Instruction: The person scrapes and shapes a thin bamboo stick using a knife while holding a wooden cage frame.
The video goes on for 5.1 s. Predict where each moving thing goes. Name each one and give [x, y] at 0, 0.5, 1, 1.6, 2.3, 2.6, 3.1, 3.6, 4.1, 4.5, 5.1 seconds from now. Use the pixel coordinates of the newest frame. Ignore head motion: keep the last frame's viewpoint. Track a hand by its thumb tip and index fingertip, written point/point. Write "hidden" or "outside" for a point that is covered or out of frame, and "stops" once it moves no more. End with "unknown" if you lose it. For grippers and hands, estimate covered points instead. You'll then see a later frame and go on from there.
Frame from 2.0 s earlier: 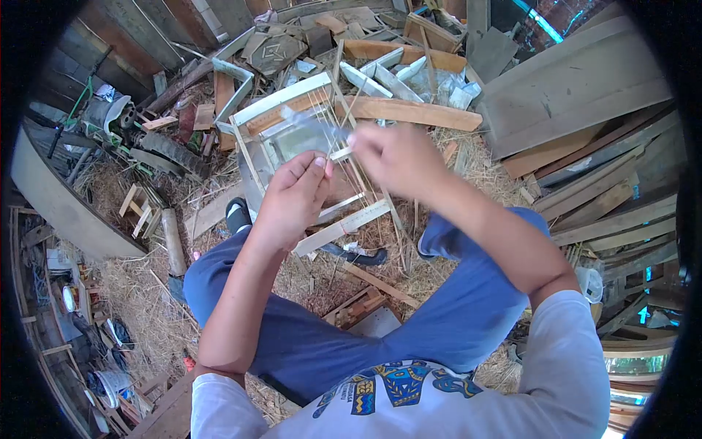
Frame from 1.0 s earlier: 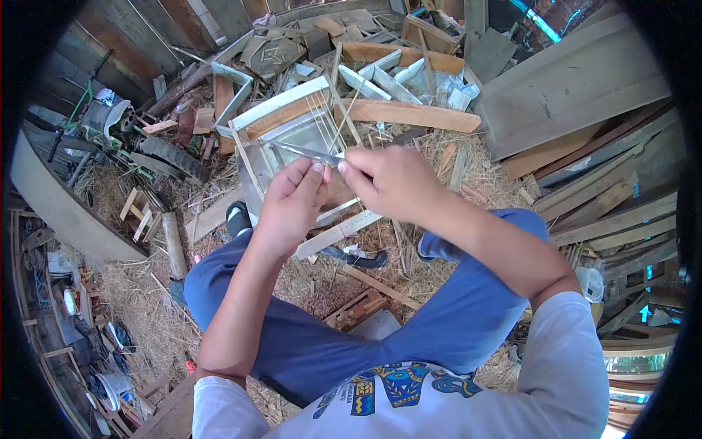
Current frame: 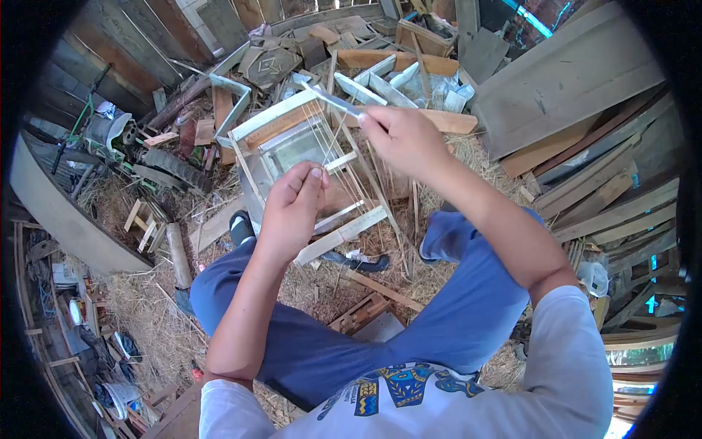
knife with dark handle: [351, 110] [331, 140] [323, 163] [331, 140] [337, 142] [338, 143] [384, 83] [390, 80] [340, 134] [331, 154] [339, 135]
thin bamboo stick: [337, 134] [331, 131] [336, 135] [333, 134] [339, 139] [338, 136] [359, 139] [357, 135] [335, 134] [329, 131] [326, 127]
left hand: [319, 173]/[326, 188] [313, 167]/[320, 182] [318, 168]/[327, 183] [314, 173]/[321, 184] [320, 171]/[328, 189] [320, 172]/[330, 188] [333, 179]/[340, 193] [337, 175]/[344, 185] [321, 172]/[332, 182] [315, 174]/[328, 186] [313, 171]/[326, 186]
right hand: [358, 134]/[366, 144] [346, 149]/[355, 156] [339, 171]/[351, 177] [339, 167]/[350, 174] [350, 153]/[361, 161] [353, 153]/[359, 159] [383, 92]/[382, 111] [390, 96]/[389, 108] [353, 147]/[361, 153] [345, 161]/[354, 168] [348, 155]/[354, 160]

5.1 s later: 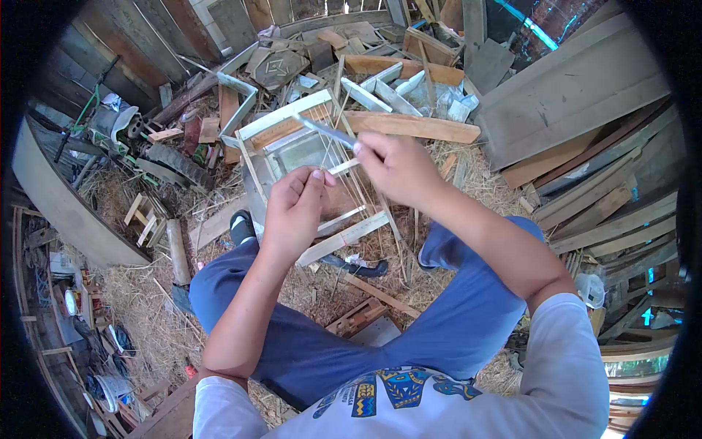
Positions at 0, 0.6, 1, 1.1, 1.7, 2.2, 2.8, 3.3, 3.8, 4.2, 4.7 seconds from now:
knife with dark handle: [347, 139] [390, 98] [393, 102] [391, 102] [389, 102] [370, 124] [356, 139] [349, 139] [350, 147] [386, 98] [387, 94]
thin bamboo stick: [335, 132] [370, 150] [373, 153] [371, 153] [361, 141] [352, 146] [349, 143] [345, 143] [352, 138] [356, 136] [358, 132]
left hand: [320, 174]/[332, 189] [345, 186]/[353, 201] [353, 178]/[365, 187] [352, 179]/[362, 189] [338, 178]/[344, 187] [331, 181]/[331, 185] [328, 177]/[327, 179] [325, 176]/[324, 177] [326, 175]/[325, 178] [332, 178]/[340, 190] [331, 177]/[338, 187]
right hand: [355, 160]/[360, 165] [383, 111]/[381, 123] [384, 113]/[381, 126] [382, 112]/[380, 126] [390, 116]/[392, 122] [378, 135]/[384, 144] [365, 150]/[378, 161] [356, 156]/[367, 164] [367, 155]/[373, 161] [401, 111]/[403, 123] [394, 109]/[392, 120]

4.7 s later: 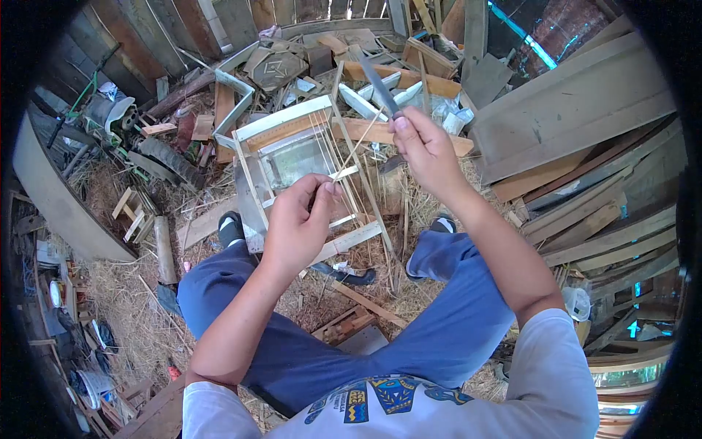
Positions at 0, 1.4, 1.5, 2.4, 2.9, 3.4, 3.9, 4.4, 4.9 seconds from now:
knife with dark handle: [391, 105] [360, 133] [343, 157] [352, 141] [336, 162] [330, 176] [339, 164] [357, 138] [386, 103]
right hand: [397, 121]/[394, 131] [369, 147]/[379, 159] [354, 166]/[367, 172] [361, 153]/[370, 162] [354, 166]/[362, 173] [347, 179]/[359, 185] [347, 180]/[356, 185] [365, 155]/[373, 165] [389, 119]/[395, 132]

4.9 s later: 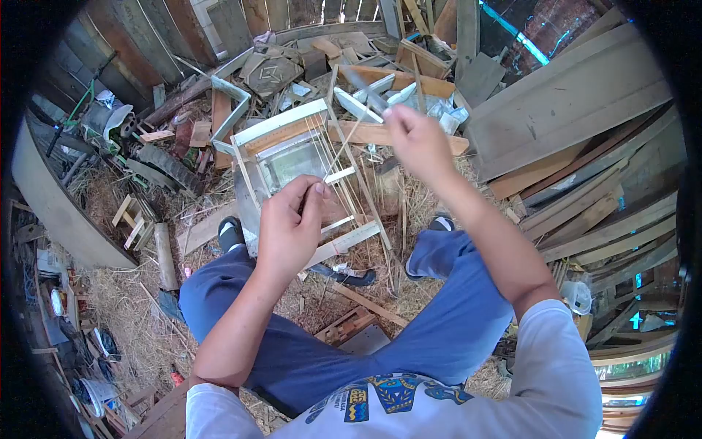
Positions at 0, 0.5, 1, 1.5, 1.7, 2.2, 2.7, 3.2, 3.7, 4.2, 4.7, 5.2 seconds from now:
knife with dark handle: [380, 104] [371, 121] [353, 141] [351, 143] [352, 144] [362, 130] [385, 109] [368, 121] [364, 127] [397, 112] [374, 134] [368, 141]
thin bamboo stick: [346, 145] [348, 144] [349, 143] [353, 143] [352, 144] [351, 144] [346, 145] [347, 146] [346, 148] [349, 139] [256, 147] [260, 145]
left hand: [319, 188]/[324, 198] [325, 188]/[326, 189] [323, 189]/[325, 193] [326, 190]/[329, 191] [325, 191]/[327, 196] [324, 190]/[330, 199] [324, 185]/[331, 195] [326, 184]/[335, 197] [326, 185]/[333, 196] [325, 182]/[338, 189] [260, 147]/[266, 144] [264, 147]/[266, 143]
right hand: [383, 120]/[390, 133] [377, 135]/[378, 136] [362, 151]/[370, 150] [364, 153]/[370, 150] [363, 151]/[374, 149] [368, 144]/[378, 144] [384, 123]/[388, 129] [374, 135]/[383, 140] [370, 135]/[380, 141] [403, 110]/[401, 134] [370, 140]/[374, 160] [350, 167]/[362, 166]

